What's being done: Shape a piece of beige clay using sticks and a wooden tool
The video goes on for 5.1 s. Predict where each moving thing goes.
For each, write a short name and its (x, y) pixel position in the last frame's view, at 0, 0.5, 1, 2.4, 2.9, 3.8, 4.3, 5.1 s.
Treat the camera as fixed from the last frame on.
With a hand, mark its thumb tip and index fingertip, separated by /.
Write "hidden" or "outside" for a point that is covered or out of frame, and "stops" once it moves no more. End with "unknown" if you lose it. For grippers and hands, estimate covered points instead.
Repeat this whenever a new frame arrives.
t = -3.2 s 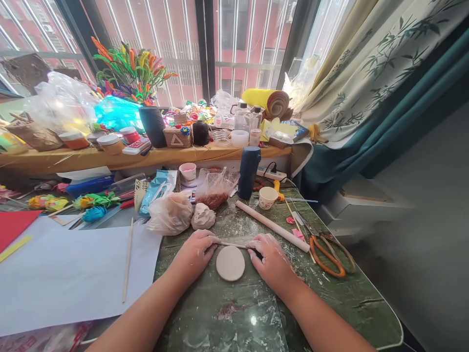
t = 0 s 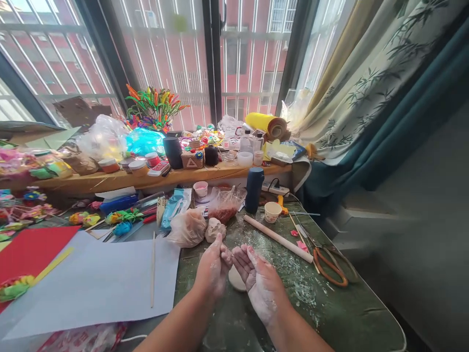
thin wooden stick: (232, 253) (232, 253) (232, 253) (242, 258) (255, 262) (250, 265) (256, 276) (250, 294)
left hand: (226, 234)/(224, 248) (255, 271)/(253, 243) (275, 277)/(269, 244) (227, 258)/(232, 259) (226, 260)/(233, 250) (235, 303)/(239, 251) (234, 300)/(239, 250) (233, 298)/(238, 252)
right hand: (250, 247)/(246, 249) (244, 247)/(229, 239) (267, 245)/(237, 236) (256, 258)/(249, 259) (272, 268)/(269, 269) (263, 287)/(264, 292) (261, 305)/(253, 265) (258, 293)/(265, 295)

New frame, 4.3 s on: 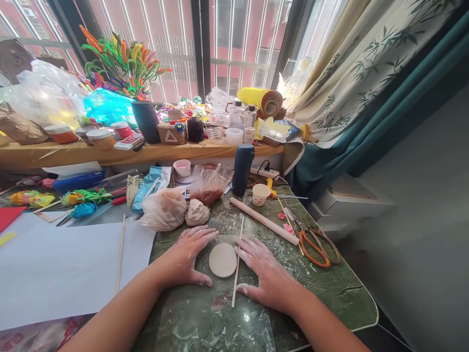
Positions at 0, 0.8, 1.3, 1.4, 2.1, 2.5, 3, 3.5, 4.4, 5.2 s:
thin wooden stick: (238, 260) (228, 278) (228, 287) (227, 286) (212, 287) (207, 299) (229, 306) (232, 244) (240, 240) (239, 239)
left hand: (211, 288)/(220, 235) (210, 286)/(218, 237) (208, 287)/(220, 241) (207, 282)/(219, 241) (207, 247)/(214, 238) (205, 246)/(213, 239) (204, 243)/(212, 238) (207, 243)/(212, 231) (221, 288)/(230, 242) (236, 309)/(251, 260)
right hand: (240, 291)/(235, 250) (238, 279)/(245, 281) (231, 287)/(236, 292) (233, 293)/(241, 293) (216, 300)/(217, 305) (210, 311)/(214, 310) (236, 301)/(237, 309) (243, 246)/(236, 248) (245, 241)/(241, 245) (244, 241)/(242, 244)

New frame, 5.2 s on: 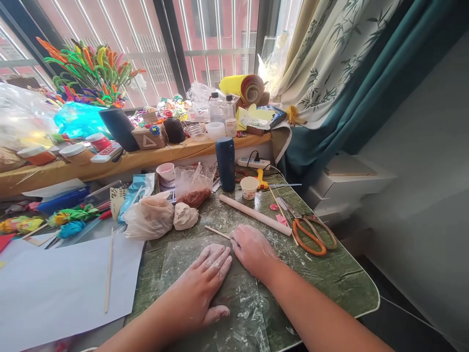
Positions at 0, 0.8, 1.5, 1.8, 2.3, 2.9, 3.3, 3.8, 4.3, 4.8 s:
thin wooden stick: (231, 239) (221, 245) (233, 253) (232, 256) (230, 260) (228, 265) (227, 267) (225, 270) (221, 276) (218, 281)
left hand: (227, 314)/(238, 261) (205, 261)/(216, 239) (207, 263)/(217, 240) (205, 264)/(216, 242) (203, 264)/(215, 246) (202, 264)/(213, 255) (202, 265)/(212, 258) (201, 267)/(211, 263) (198, 268)/(205, 269) (199, 268)/(204, 270)
right hand: (234, 240)/(233, 244) (235, 250)/(225, 249) (266, 281)/(245, 258) (266, 286)/(243, 264) (268, 300)/(239, 273) (261, 311)/(238, 291) (259, 319)/(235, 297) (254, 316)/(236, 287) (255, 326)/(234, 305) (247, 342)/(229, 319)

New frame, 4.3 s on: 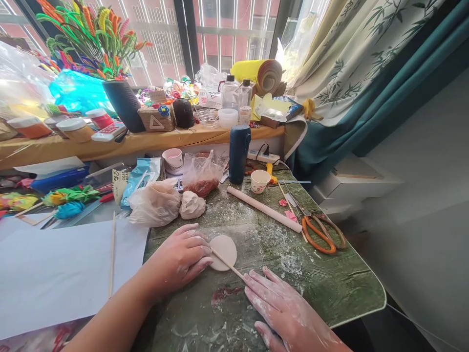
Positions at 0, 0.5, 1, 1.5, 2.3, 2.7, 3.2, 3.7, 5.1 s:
thin wooden stick: (232, 267) (228, 272) (228, 275) (227, 277) (227, 289) (220, 261) (210, 244) (210, 247) (222, 255)
left hand: (209, 258)/(216, 259) (209, 258)/(213, 260) (209, 260)/(207, 267) (207, 260)/(205, 267) (199, 273)/(197, 265) (185, 279)/(185, 283) (190, 268)/(180, 272) (193, 273)/(181, 277) (211, 280)/(198, 290)
right hand: (265, 317)/(244, 296) (257, 333)/(240, 309) (252, 326)/(237, 319) (256, 319)/(238, 300) (255, 309)/(249, 303) (248, 248)/(249, 251) (230, 226)/(226, 224) (237, 235)/(227, 227) (244, 245)/(232, 238)

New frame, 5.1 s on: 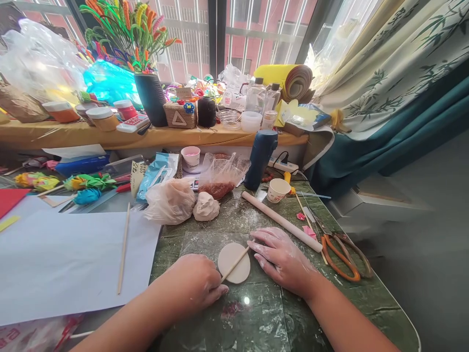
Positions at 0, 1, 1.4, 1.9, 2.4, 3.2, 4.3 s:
thin wooden stick: (235, 264) (233, 257) (236, 253) (239, 255) (241, 261) (242, 262) (246, 253)
left hand: (223, 290)/(208, 298) (216, 256)/(206, 261) (219, 257)/(224, 247) (222, 263)/(231, 242) (222, 264)/(231, 237) (220, 261)/(231, 239) (215, 246)/(219, 247)
right hand: (259, 257)/(247, 247) (253, 265)/(251, 262) (256, 259)/(253, 258) (261, 265)/(251, 260) (267, 280)/(250, 269) (268, 281)/(256, 276) (285, 254)/(278, 244)

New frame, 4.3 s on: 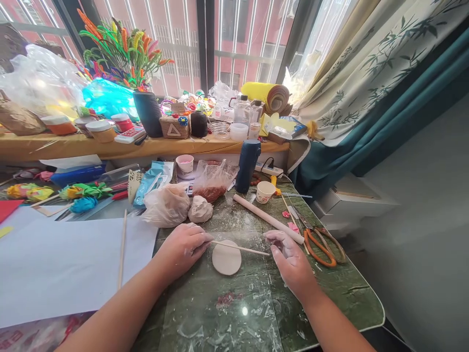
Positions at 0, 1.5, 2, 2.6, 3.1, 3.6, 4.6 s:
thin wooden stick: (238, 247) (243, 226) (250, 232) (250, 232) (247, 231) (245, 237) (247, 260)
left hand: (210, 243)/(214, 244) (218, 274)/(219, 221) (234, 279)/(233, 239) (223, 279)/(219, 235) (220, 288)/(213, 235) (221, 283)/(214, 235) (221, 282)/(221, 237)
right hand: (272, 246)/(266, 238) (264, 245)/(260, 244) (240, 272)/(230, 245) (236, 277)/(230, 247) (259, 244)/(254, 234) (256, 250)/(249, 246) (251, 290)/(239, 243)

